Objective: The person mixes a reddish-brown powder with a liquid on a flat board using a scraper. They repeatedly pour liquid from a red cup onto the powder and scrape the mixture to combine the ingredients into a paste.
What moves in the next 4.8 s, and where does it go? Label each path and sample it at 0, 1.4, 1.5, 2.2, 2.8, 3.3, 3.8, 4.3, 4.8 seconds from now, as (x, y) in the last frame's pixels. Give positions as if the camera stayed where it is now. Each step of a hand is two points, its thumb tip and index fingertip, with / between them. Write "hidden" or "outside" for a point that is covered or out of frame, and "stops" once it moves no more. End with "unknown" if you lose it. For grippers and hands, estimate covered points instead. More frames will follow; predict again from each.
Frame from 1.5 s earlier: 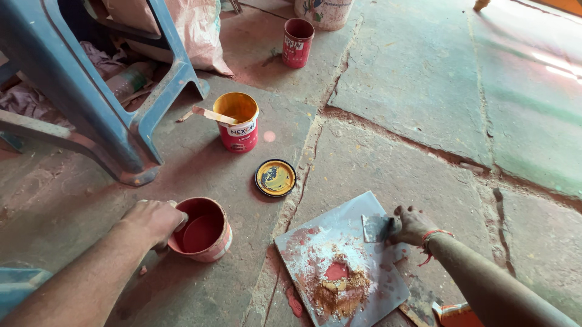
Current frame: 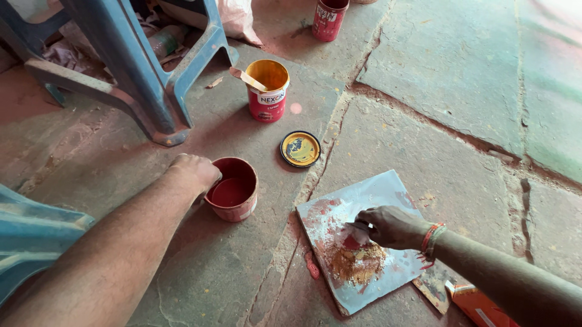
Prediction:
red plastic mug: (232, 189) (234, 188) (234, 189) (234, 190) (237, 187) (237, 188) (242, 189) (249, 188) (299, 191)
metal scraper: (357, 232) (352, 235) (340, 229) (356, 223) (380, 225) (368, 220) (356, 221) (370, 205) (397, 213)
left hand: (195, 195)/(208, 184) (198, 192)/(210, 185) (195, 197)/(211, 185) (199, 193)/(211, 185) (196, 200)/(209, 187) (197, 202)/(212, 185) (203, 206)/(213, 186) (218, 203)/(224, 187) (274, 204)/(276, 187)
right hand: (369, 230)/(361, 226) (357, 231)/(346, 231) (356, 226)/(342, 226) (361, 216)/(353, 219) (387, 228)/(385, 222) (371, 226)/(366, 219) (368, 218)/(357, 215) (383, 205)/(372, 199) (406, 206)/(411, 185)

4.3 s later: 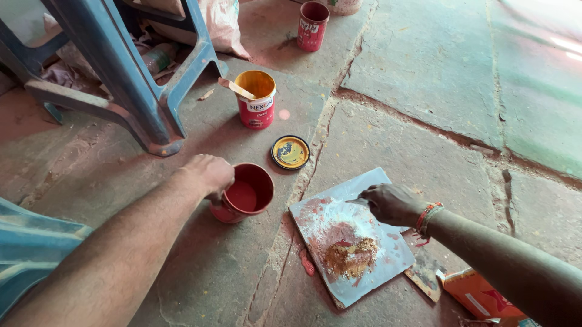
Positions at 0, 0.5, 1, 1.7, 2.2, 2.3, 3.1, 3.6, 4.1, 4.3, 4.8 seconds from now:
red plastic mug: (243, 193) (291, 193) (349, 200) (370, 216) (369, 216) (369, 214) (343, 202) (311, 196) (286, 193) (281, 194) (275, 194)
metal scraper: (358, 202) (384, 207) (384, 207) (384, 207) (384, 207) (384, 207) (384, 207) (384, 207) (384, 207) (384, 207) (373, 211)
left hand: (213, 209)/(218, 194) (268, 207)/(268, 190) (336, 224)/(330, 202) (352, 219)/(343, 211) (350, 216)/(339, 209) (347, 215)/(337, 208) (325, 204)/(319, 194) (296, 202)/(285, 192) (268, 188)/(266, 186) (261, 193)/(261, 186) (252, 198)/(259, 188)
right hand: (373, 203)/(362, 198) (396, 203)/(399, 183) (336, 223)/(327, 218) (339, 223)/(335, 220) (335, 220)/(334, 219) (336, 217)/(335, 217) (333, 193)/(330, 201) (348, 217)/(356, 221) (355, 228)/(352, 235) (356, 230)/(352, 236) (367, 216)/(362, 202)

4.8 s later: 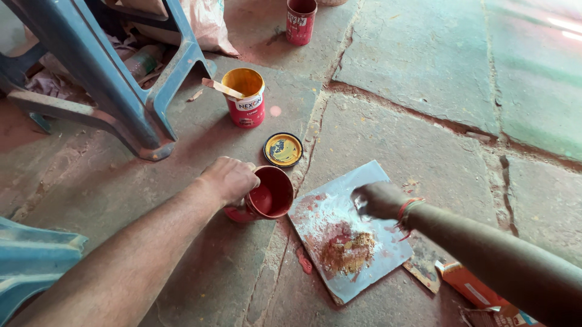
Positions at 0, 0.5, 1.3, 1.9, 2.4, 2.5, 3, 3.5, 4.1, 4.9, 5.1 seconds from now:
red plastic mug: (263, 194) (240, 194) (231, 194) stops
metal scraper: (362, 207) (369, 206) (371, 210) (382, 215) (400, 245) (394, 246) (365, 236) (375, 247) (339, 261) (346, 263) (335, 259)
left hand: (239, 201)/(246, 189) (215, 209)/(216, 191) (206, 194)/(219, 179) (303, 220)/(298, 206) (309, 225)/(292, 195) (307, 224)/(291, 198) (297, 231)/(290, 202) (304, 192)/(301, 183) (229, 161)/(224, 156) (214, 186)/(230, 153) (209, 208)/(235, 162)
right hand: (358, 211)/(353, 197) (380, 217)/(380, 190) (382, 224)/(383, 199) (389, 228)/(392, 211) (404, 242)/(405, 239) (398, 245)/(399, 239) (365, 233)/(365, 232) (379, 242)/(381, 236) (342, 252)/(349, 259) (357, 252)/(359, 257) (348, 246)/(347, 251)

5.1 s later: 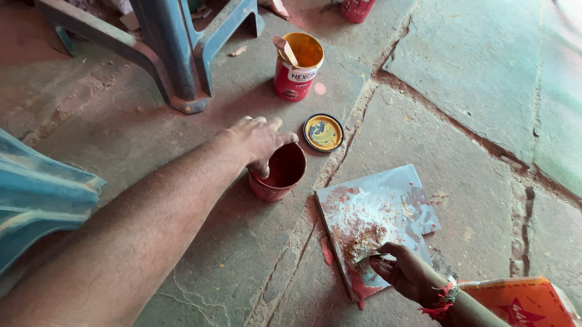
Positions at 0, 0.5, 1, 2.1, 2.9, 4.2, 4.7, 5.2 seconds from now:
red plastic mug: (277, 172) (277, 172) (276, 169) (286, 169) (307, 170) (425, 201) (394, 201) (396, 197)
metal scraper: (366, 258) (370, 252) (405, 255) (396, 281) (433, 255) stops
left hand: (262, 181)/(296, 138) (257, 163)/(289, 127) (247, 193)/(250, 172) (259, 182)/(269, 169) (287, 179)/(297, 168) (410, 204)/(399, 197) (383, 208)/(377, 194) (378, 207)/(381, 191)
right hand: (382, 249)/(380, 254) (388, 244)/(388, 249) (414, 252)/(410, 240) (413, 310)/(388, 285) (442, 256)/(440, 248) (388, 213)/(379, 205) (387, 205)/(376, 195) (398, 189)/(389, 186)

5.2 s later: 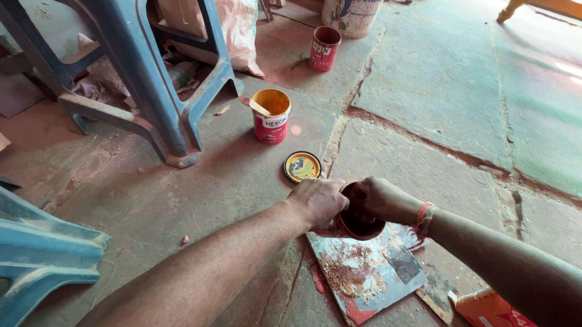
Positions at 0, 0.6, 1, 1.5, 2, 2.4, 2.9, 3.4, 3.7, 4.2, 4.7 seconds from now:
red plastic mug: (358, 214) (370, 212) (370, 210) (375, 210) (352, 215) (330, 221) (324, 216) (365, 216) (376, 218) (334, 219) (321, 216)
left hand: (334, 225)/(336, 210) (349, 213)/(341, 211) (349, 209)/(340, 207) (354, 211)/(347, 208) (331, 216)/(327, 209) (313, 227)/(311, 215) (306, 220)/(303, 213) (344, 219)/(340, 214) (354, 223)/(350, 212) (312, 220)/(312, 215) (299, 222)/(298, 213)
right hand: (355, 206)/(348, 204) (345, 232)/(341, 227) (347, 232)/(342, 227) (348, 227)/(344, 223) (347, 221)/(342, 221) (376, 244)/(366, 248) (368, 242)/(364, 244) (343, 230)/(338, 228) (349, 229)/(347, 230) (357, 216)/(360, 226) (364, 248)/(356, 254)

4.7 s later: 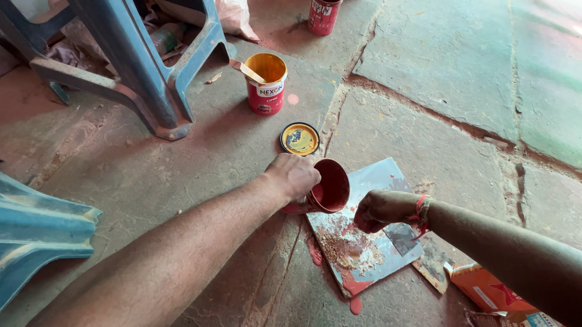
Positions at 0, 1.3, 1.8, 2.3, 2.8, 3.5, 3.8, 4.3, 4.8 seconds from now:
red plastic mug: (324, 187) (267, 168) (238, 183) stops
metal scraper: (401, 237) (401, 237) (403, 228) (388, 181) (331, 204) (314, 214) (318, 219) (311, 224) (310, 233)
left hand: (300, 193)/(300, 184) (249, 183)/(253, 170) (214, 210)/(217, 188) (220, 178)/(221, 158) (212, 176)/(216, 161) (206, 187)/(216, 169) (207, 191)/(219, 172) (210, 191)/(222, 172) (214, 191)/(227, 172)
right hand: (366, 219)/(358, 226) (397, 230)/(406, 200) (397, 253)/(413, 224) (397, 190)/(395, 184) (349, 208)/(350, 203) (344, 217)/(328, 216) (341, 219)/(330, 224) (333, 231)/(316, 232) (333, 235)/(317, 245)

